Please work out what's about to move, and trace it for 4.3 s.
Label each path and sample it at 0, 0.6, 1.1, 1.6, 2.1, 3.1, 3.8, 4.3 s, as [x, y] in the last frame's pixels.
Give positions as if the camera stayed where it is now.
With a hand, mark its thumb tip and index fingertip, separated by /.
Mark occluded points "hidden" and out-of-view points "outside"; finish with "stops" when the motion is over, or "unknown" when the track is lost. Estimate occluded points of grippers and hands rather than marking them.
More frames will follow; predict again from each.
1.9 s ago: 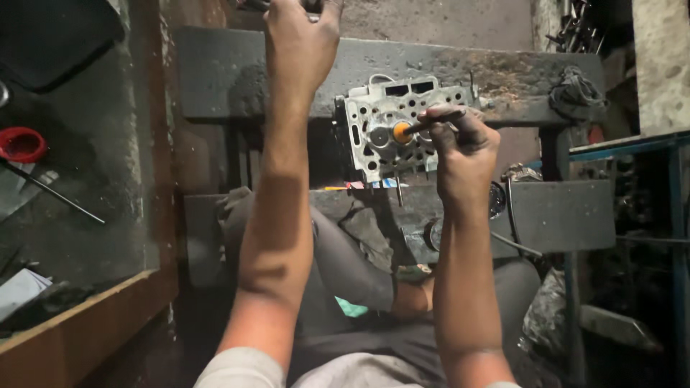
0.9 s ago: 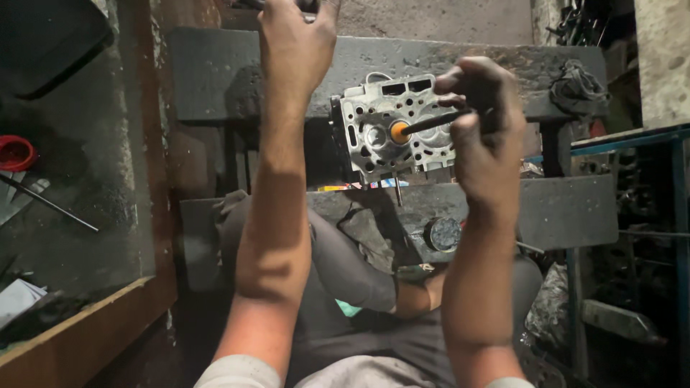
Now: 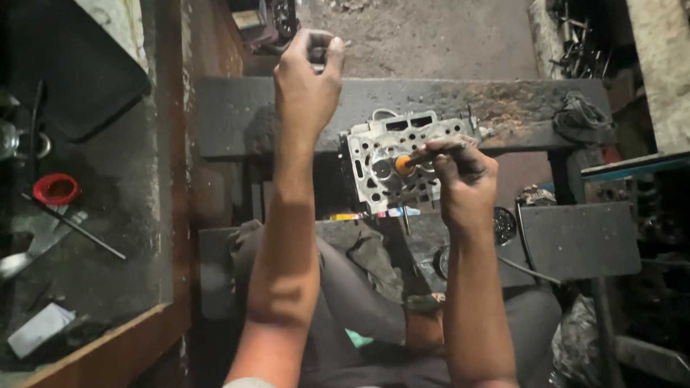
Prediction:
valve lapping stick with orange suction cup: [427, 156] [430, 158] [432, 157] [435, 175] [430, 171] [456, 155] [429, 163] [462, 164]
left hand: [337, 40]/[331, 42] [338, 41]/[332, 46] [342, 40]/[334, 44] [382, 59]/[378, 53] [472, 177]/[457, 100] [432, 173]/[426, 109] [426, 172]/[414, 102] [472, 134]/[467, 109]
right hand: [429, 156]/[429, 146] [434, 160]/[430, 149] [446, 146]/[455, 142] [474, 114]/[457, 156] [478, 115]/[440, 106] [504, 78]/[522, 59] [461, 109]/[471, 89] [525, 229]/[538, 206]

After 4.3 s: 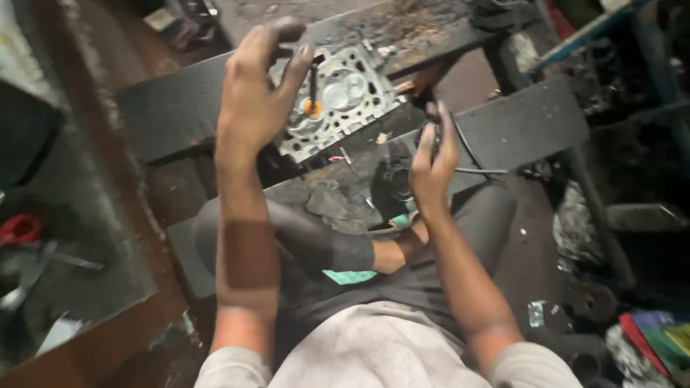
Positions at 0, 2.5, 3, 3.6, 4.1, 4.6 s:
valve lapping stick with orange suction cup: [314, 82] [293, 99] [295, 96] [297, 93] hidden hidden
left hand: [305, 49]/[295, 28] [324, 80]/[314, 78] [308, 79]/[310, 86] [321, 78]/[314, 83] [317, 79]/[311, 82] unknown
right hand: [428, 131]/[435, 106] [323, 164]/[319, 119] [328, 160]/[321, 111] [326, 161]/[322, 117] [337, 165]/[333, 106] [328, 160]/[318, 118]

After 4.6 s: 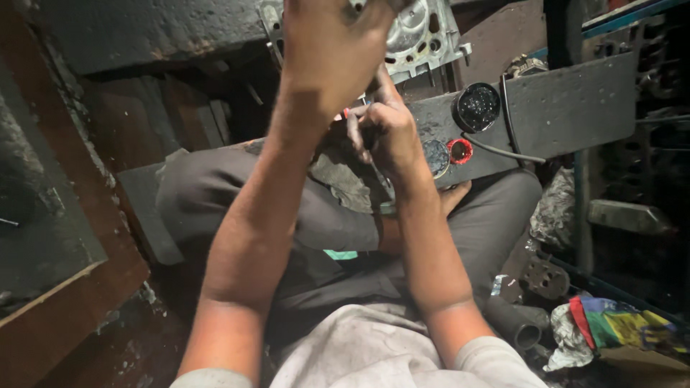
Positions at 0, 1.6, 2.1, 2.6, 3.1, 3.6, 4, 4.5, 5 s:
valve lapping stick with orange suction cup: hidden hidden hidden [367, 16] [378, 14] [378, 14] [378, 14] outside outside
dirty grey rag: [345, 181] [327, 160] [325, 158] [329, 158] [346, 165] stops
right hand: [369, 116]/[361, 52] [342, 176]/[350, 160] [337, 174]/[346, 159] [338, 184]/[348, 161] [385, 222]/[391, 216] [364, 223]/[379, 235] [382, 216]/[387, 199] outside outside

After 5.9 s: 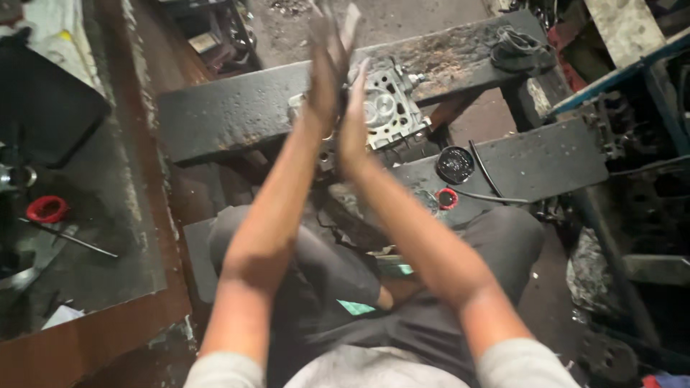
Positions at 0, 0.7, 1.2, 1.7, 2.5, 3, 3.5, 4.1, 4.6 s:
valve lapping stick with orange suction cup: [343, 97] [357, 97] [352, 102] [350, 94] [354, 100] [353, 101] [359, 104] [368, 86] [355, 92]
left hand: [322, 46]/[330, 4] [356, 111]/[347, 55] [334, 85]/[343, 37] [265, 75]/[264, 45] [261, 68]/[263, 50] [360, 97]/[350, 59] [355, 82]/[363, 57] [359, 99]/[354, 55] [360, 115]/[350, 66]
right hand: [377, 68]/[370, 55] [418, 15]/[413, 12] [394, 47]/[394, 28] unknown

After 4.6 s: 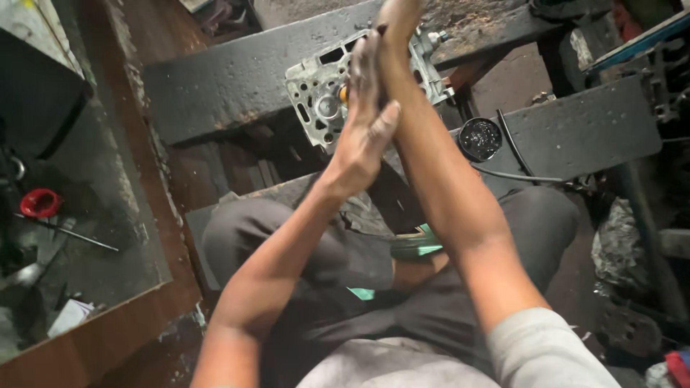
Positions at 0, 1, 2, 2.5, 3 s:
valve lapping stick with orange suction cup: [361, 70] [351, 78] [358, 84] [339, 83] hidden
left hand: [369, 102]/[355, 41] [199, 66]/[176, 31] [341, 64]/[360, 41] [335, 37]/[355, 13] [364, 76]/[353, 42]
right hand: [393, 2]/[388, 5] [368, 4]/[357, 18] [376, 30]/[349, 55] [368, 73]/[357, 70] unknown

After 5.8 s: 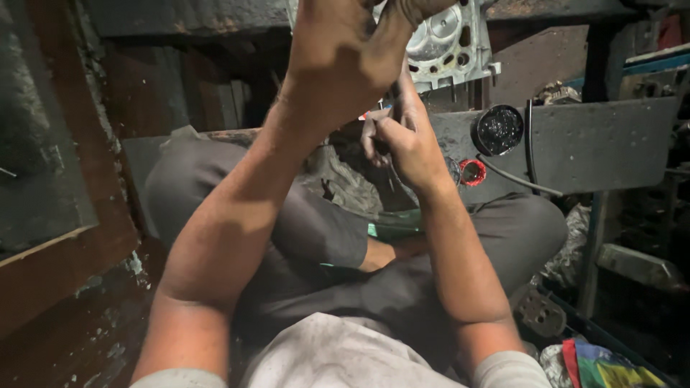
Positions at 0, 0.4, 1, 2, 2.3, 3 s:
left hand: outside [393, 10]/outside unknown
right hand: [377, 126]/[399, 46] [367, 118]/[391, 43] [380, 122]/[382, 46] [407, 107]/[446, 21] [393, 108]/[433, 38] [413, 129]/[466, 41]

